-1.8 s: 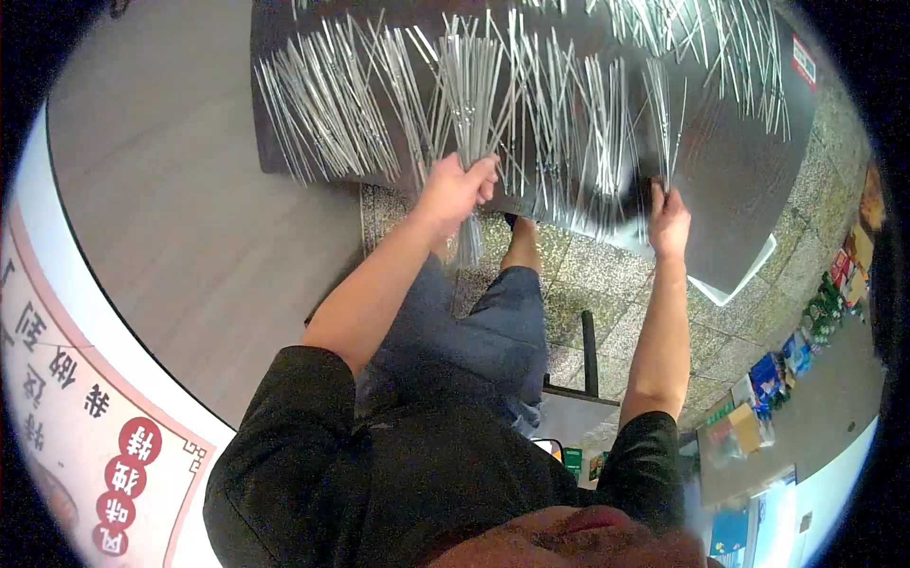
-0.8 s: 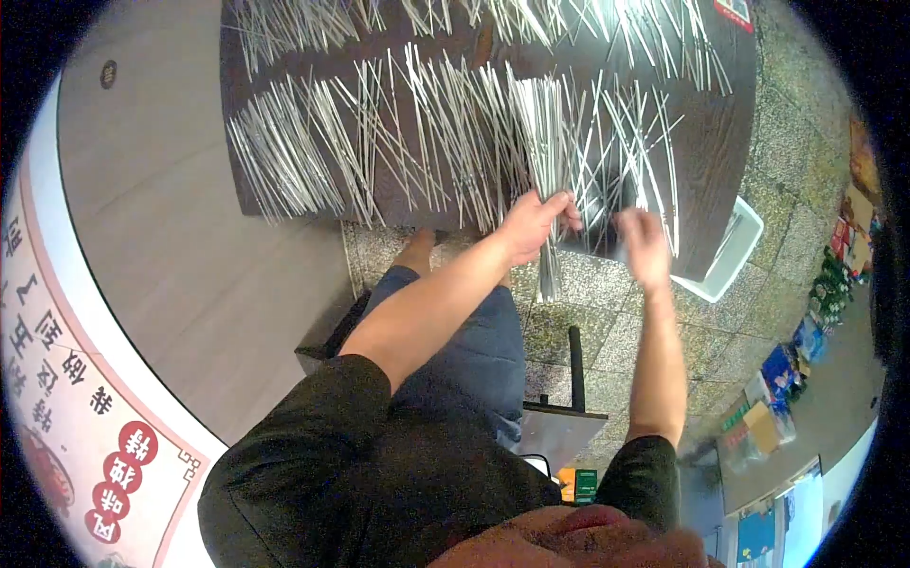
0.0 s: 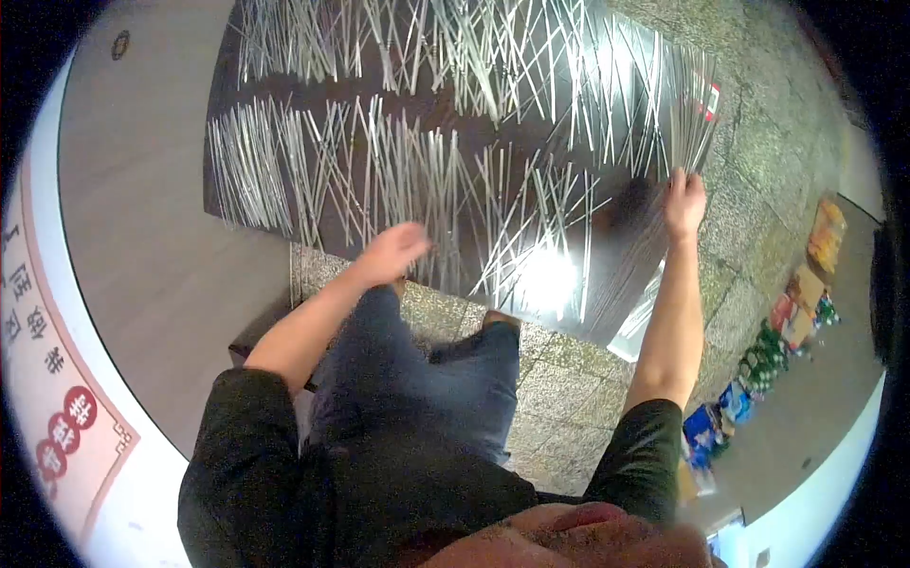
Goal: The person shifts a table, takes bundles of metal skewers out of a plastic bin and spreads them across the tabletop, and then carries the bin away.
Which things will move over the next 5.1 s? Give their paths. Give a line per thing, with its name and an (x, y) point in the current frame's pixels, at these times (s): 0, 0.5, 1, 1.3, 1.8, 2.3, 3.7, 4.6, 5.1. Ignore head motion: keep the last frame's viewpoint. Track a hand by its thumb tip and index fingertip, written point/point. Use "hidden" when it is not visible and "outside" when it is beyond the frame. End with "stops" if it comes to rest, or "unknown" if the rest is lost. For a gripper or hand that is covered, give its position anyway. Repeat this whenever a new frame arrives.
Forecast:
bundle of metal skewers: (688, 135) (696, 106) (711, 149) (617, 240) (650, 241) (672, 228) (634, 219) hidden hidden
left hand: (426, 248)/(423, 235) (415, 314)/(407, 313) (414, 325)/(407, 323) (402, 334)/(397, 331) (379, 333)/(374, 328) (378, 335)/(373, 331) (420, 334)/(415, 332) (544, 394)/(536, 384) (695, 406)/(701, 398)
right hand: (677, 172)/(676, 183) (692, 135)/(693, 144) (690, 195)/(690, 206) (607, 291)/(608, 299) (631, 286)/(630, 288) (651, 267)/(648, 268) (632, 252)/(633, 250) (636, 375)/(649, 383) (630, 324)/(642, 326)

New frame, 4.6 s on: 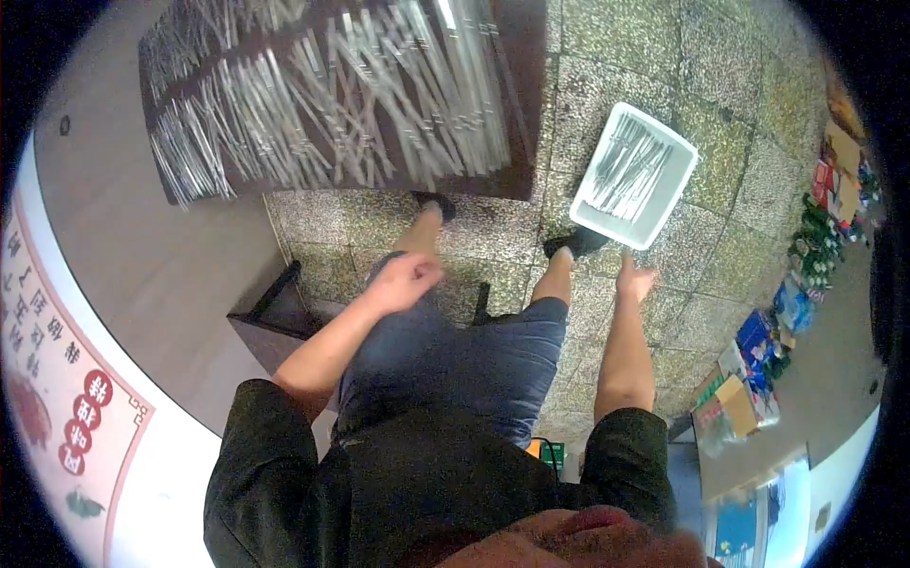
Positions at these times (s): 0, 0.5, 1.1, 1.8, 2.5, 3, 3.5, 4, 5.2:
large bundle of metal skewers: (628, 168) (628, 168) (617, 155) (632, 172) (636, 176) (634, 184) (611, 207) (529, 260) (536, 245)
left hand: (439, 275)/(433, 265) (695, 270)/(702, 255) (611, 230)/(607, 221) (629, 178)/(622, 185) (635, 205)/(620, 202) (618, 217)/(606, 212) (619, 221)/(598, 205) (537, 255)/(532, 260) (548, 246)/(541, 256)
right hand: (625, 252)/(651, 265) (620, 197)/(642, 201) (602, 172)/(623, 177) (624, 183)/(621, 181) (625, 189)/(622, 191) (617, 200)/(613, 197) (588, 236)/(592, 229) (523, 261)/(520, 258) (530, 256)/(533, 252)

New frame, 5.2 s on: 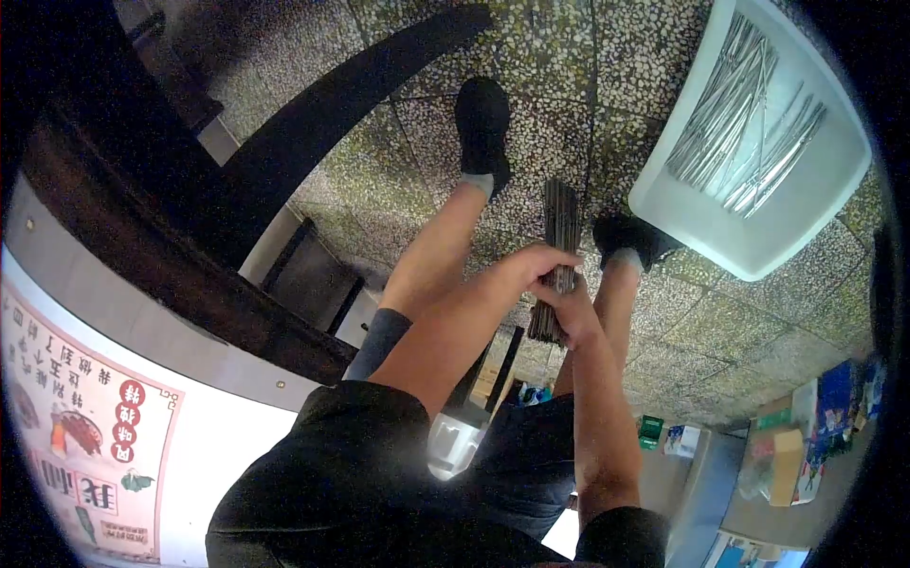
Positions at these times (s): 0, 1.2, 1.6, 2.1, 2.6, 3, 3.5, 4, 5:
large bundle of metal skewers: (556, 260) outside outside hidden hidden hidden (84, 503) (83, 385) (51, 264)
left hand: (583, 258)/(573, 267) (763, 561)/(781, 533) outside unknown
right hand: (535, 287)/(556, 264) outside outside unknown

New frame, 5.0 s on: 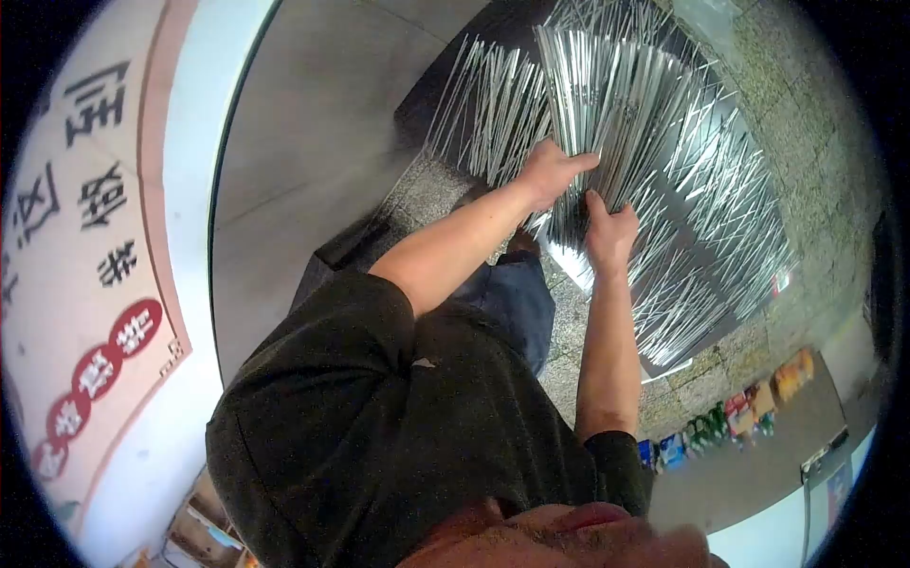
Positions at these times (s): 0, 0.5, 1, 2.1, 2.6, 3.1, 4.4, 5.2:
large bundle of metal skewers: (597, 135) (552, 77) (484, 51) (495, 67) (490, 67) (484, 64) (495, 78) (526, 103)
bundle of metal skewers: hidden (622, 101) (628, 51) (614, 17) (621, 17) (629, 31) (660, 82) (715, 163)
left hand: (591, 163)/(596, 147) (569, 107)/(573, 105) (495, 77)/(494, 80) (496, 94)/(502, 95) (493, 93)/(500, 92) (489, 92)/(491, 93) (496, 107)/(498, 108) (523, 132)/(524, 133)
right hand: (593, 194)/(599, 190) (579, 135)/(584, 135) (593, 60)/(594, 63) (583, 13)/(588, 32) (584, 18)/(595, 28) (594, 30)/(601, 41) (633, 78)/(635, 86) (686, 145)/(684, 156)

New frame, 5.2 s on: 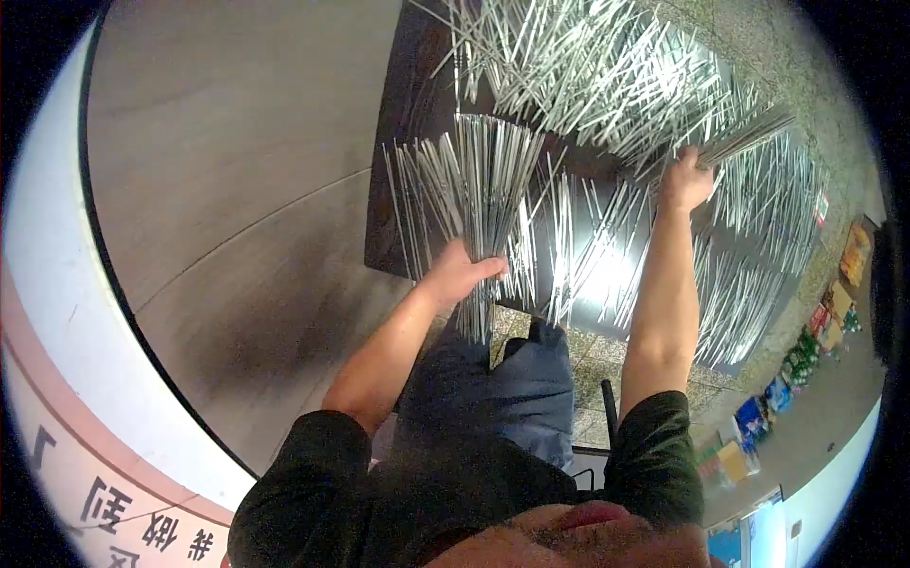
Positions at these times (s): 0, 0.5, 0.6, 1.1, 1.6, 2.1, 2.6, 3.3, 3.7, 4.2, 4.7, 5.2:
large bundle of metal skewers: (488, 220) (572, 228) (590, 231) (658, 240) (689, 264) (727, 269) (771, 251) (736, 243) (734, 243) (731, 250) (690, 285) (493, 286)
bundle of metal skewers: (725, 149) (771, 180) (774, 182) (780, 188) hidden hidden hidden hidden hidden hidden hidden hidden
bundle of metal skewers: hidden hidden hidden hidden hidden hidden (784, 264) (804, 225) (813, 241) (814, 249) hidden hidden
left hand: (501, 262)/(503, 261) (583, 270)/(583, 267) (601, 272)/(599, 268) (663, 281)/(662, 275) (691, 300)/(691, 293) (726, 297)/(728, 290) (774, 276)/(772, 274) (741, 265)/(738, 267) (739, 268)/(735, 270) (734, 274)/(732, 278) (698, 314)/(694, 304) (505, 313)/(514, 306)
right hand: (687, 146)/(688, 157) (741, 180)/(739, 188) (749, 185)/(747, 193) (774, 207)/(770, 210) (692, 303)/(685, 299) (707, 316)/(700, 312) (764, 294)/(761, 288) (796, 231)/(787, 234) (806, 247)/(798, 249) (808, 261)/(803, 255) (686, 331)/(674, 324) (500, 345)/(502, 330)

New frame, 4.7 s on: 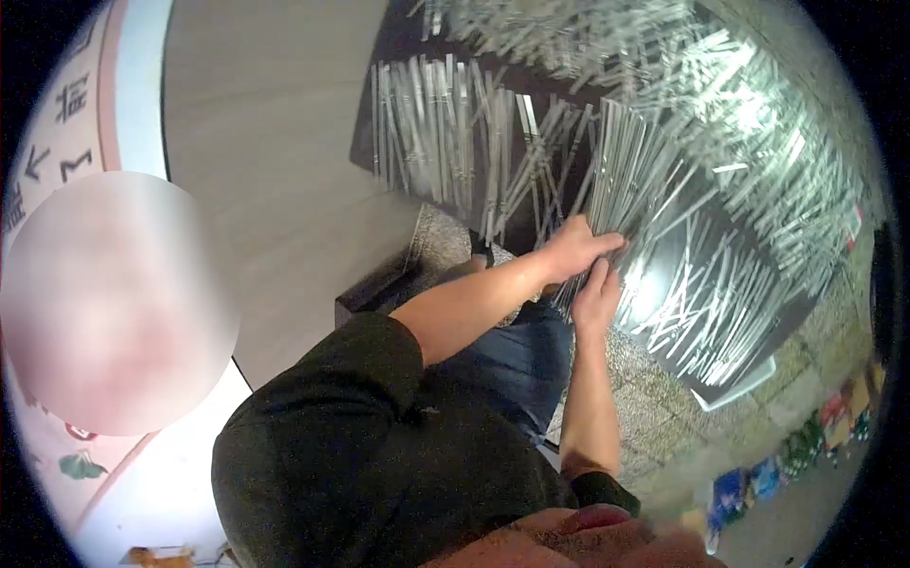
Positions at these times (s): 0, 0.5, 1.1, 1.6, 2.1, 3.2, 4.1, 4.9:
large bundle of metal skewers: (614, 206) (394, 160) (351, 148) (333, 132) (328, 152) (405, 160) (588, 265) (682, 298)
bundle of metal skewers: hidden hidden (387, 154) (395, 133) (414, 130) (569, 196) hidden hidden
left hand: (618, 240)/(622, 234) (395, 181)/(412, 184) (360, 162)/(367, 164) (343, 144)/(348, 144) (337, 165)/(340, 163) (411, 188)/(416, 187) (587, 290)/(586, 287) (478, 243)/(476, 236)
right hand: (602, 260)/(596, 257) (393, 215)/(402, 207) (366, 187)/(376, 177) (372, 157)/(381, 155) (391, 149)/(404, 151) (538, 212)/(542, 216) (553, 295)/(550, 291) (647, 310)/(645, 309)

